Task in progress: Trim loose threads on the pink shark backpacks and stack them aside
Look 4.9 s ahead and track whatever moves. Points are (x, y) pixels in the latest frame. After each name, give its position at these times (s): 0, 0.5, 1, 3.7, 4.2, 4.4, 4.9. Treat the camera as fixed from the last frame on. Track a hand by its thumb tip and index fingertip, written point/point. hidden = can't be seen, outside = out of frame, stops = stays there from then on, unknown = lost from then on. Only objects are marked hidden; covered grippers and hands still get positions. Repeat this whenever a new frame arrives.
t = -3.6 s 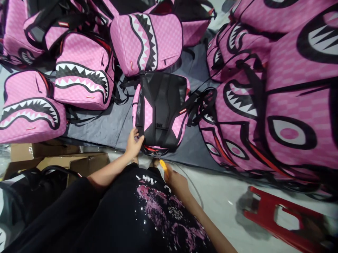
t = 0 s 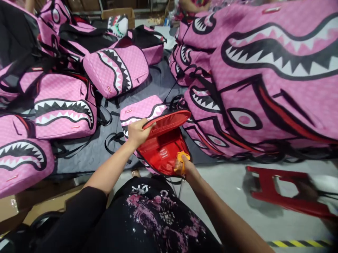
orange air blow gun: hidden (166, 154) (201, 154) hidden hidden (184, 130) (188, 137)
pink shark backpack: (154, 134) (154, 133) (152, 131) (272, 20) stops
pink shark backpack: (116, 70) (116, 70) (116, 70) (112, 60) (137, 59) (135, 83) (146, 136)
left hand: (154, 122)/(146, 129) (154, 118)/(143, 126) (154, 127)/(146, 133) (134, 83)/(134, 76) (122, 73)/(123, 69) (119, 112)/(117, 114) (130, 146)/(114, 141)

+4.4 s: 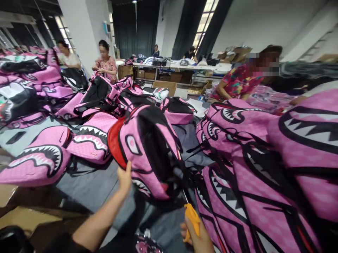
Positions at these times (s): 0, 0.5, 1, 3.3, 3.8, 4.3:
orange air blow gun: (192, 218) (194, 234) (188, 204) outside (160, 228) (171, 240)
pink shark backpack: (148, 151) (142, 196) (139, 187) hidden (143, 183) (145, 177)
left hand: (129, 162)/(128, 160) (124, 199)/(113, 183) (120, 188)/(122, 185) unknown
right hand: (186, 215)/(187, 216) (189, 242)/(188, 234) (178, 201)/(180, 197) outside (162, 234)/(165, 220) outside/(174, 251)

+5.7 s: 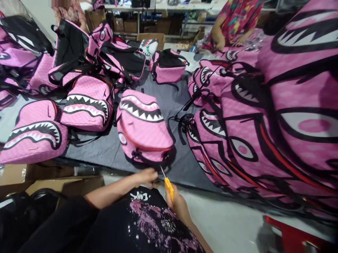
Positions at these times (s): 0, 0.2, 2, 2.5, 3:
orange air blow gun: (169, 188) (170, 188) (166, 163) (163, 164) (180, 165)
pink shark backpack: (144, 126) (135, 131) (151, 139) (152, 131) (150, 131)
left hand: (154, 165)/(153, 162) (139, 169)/(143, 152) (154, 130)/(153, 133) (156, 125)/(154, 128) (156, 130)/(156, 131)
right hand: (167, 192)/(166, 185) (169, 192)/(168, 188) (169, 151)/(164, 160) (161, 156)/(157, 163) (176, 167)/(180, 167)

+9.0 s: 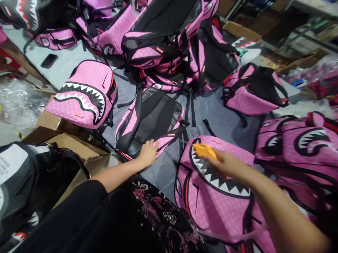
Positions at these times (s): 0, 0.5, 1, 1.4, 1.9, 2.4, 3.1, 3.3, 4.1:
orange air blow gun: (205, 151) (186, 156) (159, 159) (161, 155) (167, 163) (153, 181) (161, 185) (173, 187) (180, 175)
pink shark backpack: (151, 123) (152, 125) (154, 123) (156, 119) (156, 119) (157, 120) (161, 115) (169, 106) (160, 129)
left hand: (159, 152)/(159, 142) (161, 153)/(160, 144) (130, 127)/(132, 129) (130, 125)/(139, 128) (126, 124)/(140, 128) (132, 125)/(141, 128) (150, 142)/(157, 133) (151, 128)/(152, 127) (149, 160)/(153, 141)
right hand: (205, 152)/(203, 150) (190, 158)/(189, 153) (161, 168)/(163, 157) (161, 164)/(165, 154) (166, 172)/(170, 164) (153, 185)/(154, 175) (159, 189)/(162, 178) (168, 192)/(173, 179) (179, 179)/(178, 179)

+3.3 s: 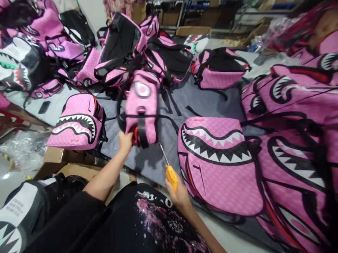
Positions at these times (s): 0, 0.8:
orange air blow gun: (171, 176) (177, 164)
pink shark backpack: (142, 109) (147, 131)
left hand: (134, 131)/(136, 130) (147, 162)/(146, 143)
right hand: (168, 182)/(170, 170) (176, 168)/(177, 169)

